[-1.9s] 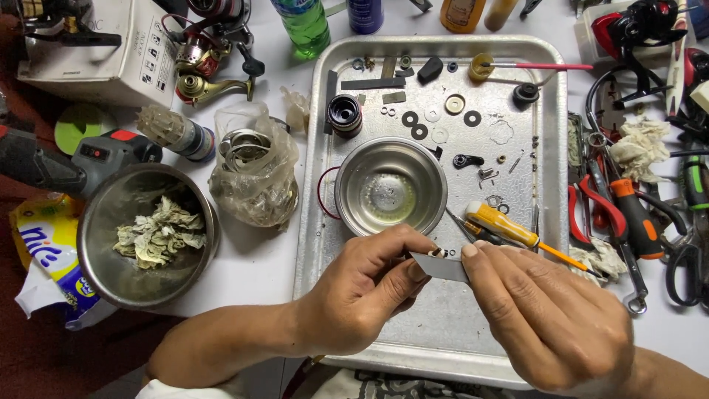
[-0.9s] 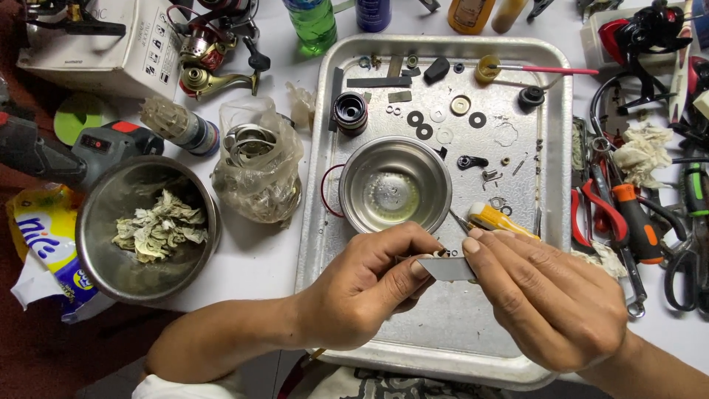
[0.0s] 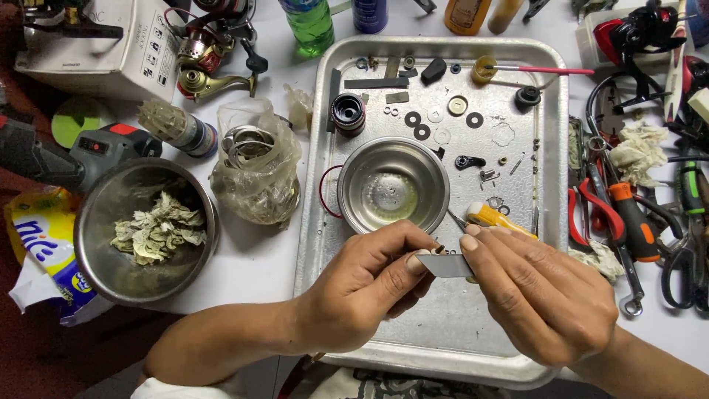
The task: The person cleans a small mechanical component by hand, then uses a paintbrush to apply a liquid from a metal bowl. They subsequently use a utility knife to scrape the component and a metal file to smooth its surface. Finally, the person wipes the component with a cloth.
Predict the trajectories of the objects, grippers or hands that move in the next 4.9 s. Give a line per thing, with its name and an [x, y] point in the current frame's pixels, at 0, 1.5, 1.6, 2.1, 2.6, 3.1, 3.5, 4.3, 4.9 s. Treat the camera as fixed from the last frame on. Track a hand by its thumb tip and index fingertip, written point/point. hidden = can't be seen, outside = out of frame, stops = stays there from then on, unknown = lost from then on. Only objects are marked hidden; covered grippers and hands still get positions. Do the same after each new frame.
left hand: [424, 263]/[438, 268] [424, 262]/[436, 265] [425, 264]/[437, 270] [426, 266]/[437, 268] [425, 259]/[436, 259] [426, 261]/[435, 261] [425, 260]/[435, 258] [426, 259]/[433, 253] [420, 264]/[431, 259]

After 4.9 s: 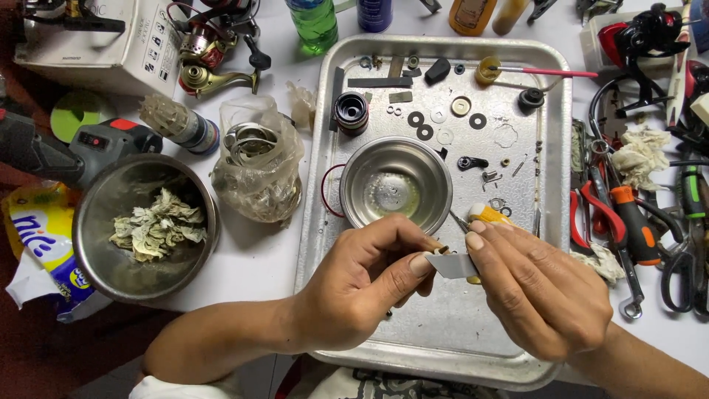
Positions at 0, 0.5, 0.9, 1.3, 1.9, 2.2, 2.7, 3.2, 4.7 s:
grey utility knife blade: [453, 265] [452, 263] [453, 264] [453, 263] [461, 260] [477, 249] [470, 254] [461, 252] [462, 263]
left hand: [426, 264]/[436, 260] [428, 262]/[436, 256] [431, 265]/[434, 257] [431, 266]/[428, 256] [434, 266]/[428, 254] [434, 265]/[428, 244] [430, 259]/[431, 246] [431, 256]/[435, 251] [433, 263]/[445, 253]
right hand: [488, 270]/[475, 241] [488, 275]/[476, 243] [491, 279]/[479, 244] [488, 277]/[476, 244] [498, 274]/[478, 244] [495, 264]/[489, 239] [485, 264]/[473, 243] [475, 267]/[466, 246] [489, 279]/[480, 251]

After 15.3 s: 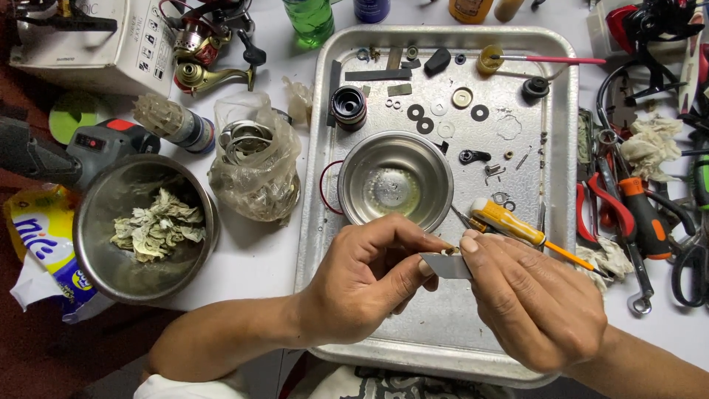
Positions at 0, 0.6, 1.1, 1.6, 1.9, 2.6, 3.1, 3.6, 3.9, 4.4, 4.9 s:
left hand: [431, 265]/[441, 254] [429, 267]/[441, 250] [430, 269]/[441, 249] [428, 268]/[434, 258] [429, 271]/[437, 255] [428, 271]/[435, 255] [428, 268]/[431, 254] [430, 271]/[426, 255] [431, 267]/[424, 258] [432, 269]/[427, 255] [429, 269]/[432, 255]

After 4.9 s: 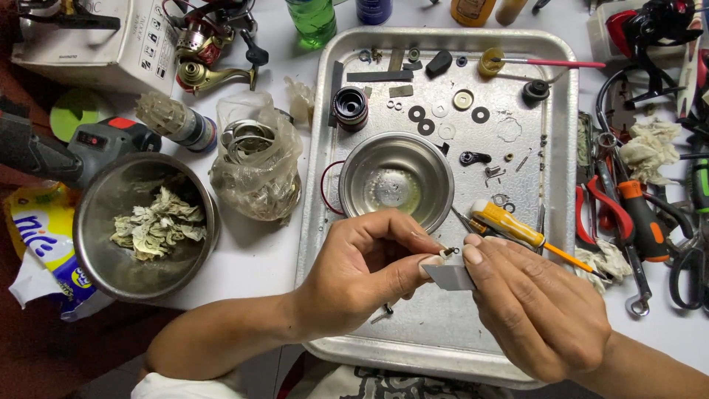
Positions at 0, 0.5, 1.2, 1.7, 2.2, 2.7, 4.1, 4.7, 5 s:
grey utility knife blade: [449, 276] [451, 274] [447, 271] [446, 269] [447, 271] [449, 274] [446, 271] [444, 265] [478, 261]
left hand: [431, 268]/[433, 255] [433, 273]/[437, 259] [428, 268]/[434, 257] [431, 270]/[430, 257] [431, 272]/[430, 258] [433, 275]/[427, 264] [431, 273]/[421, 263] [435, 268]/[410, 265] [437, 264]/[432, 247]

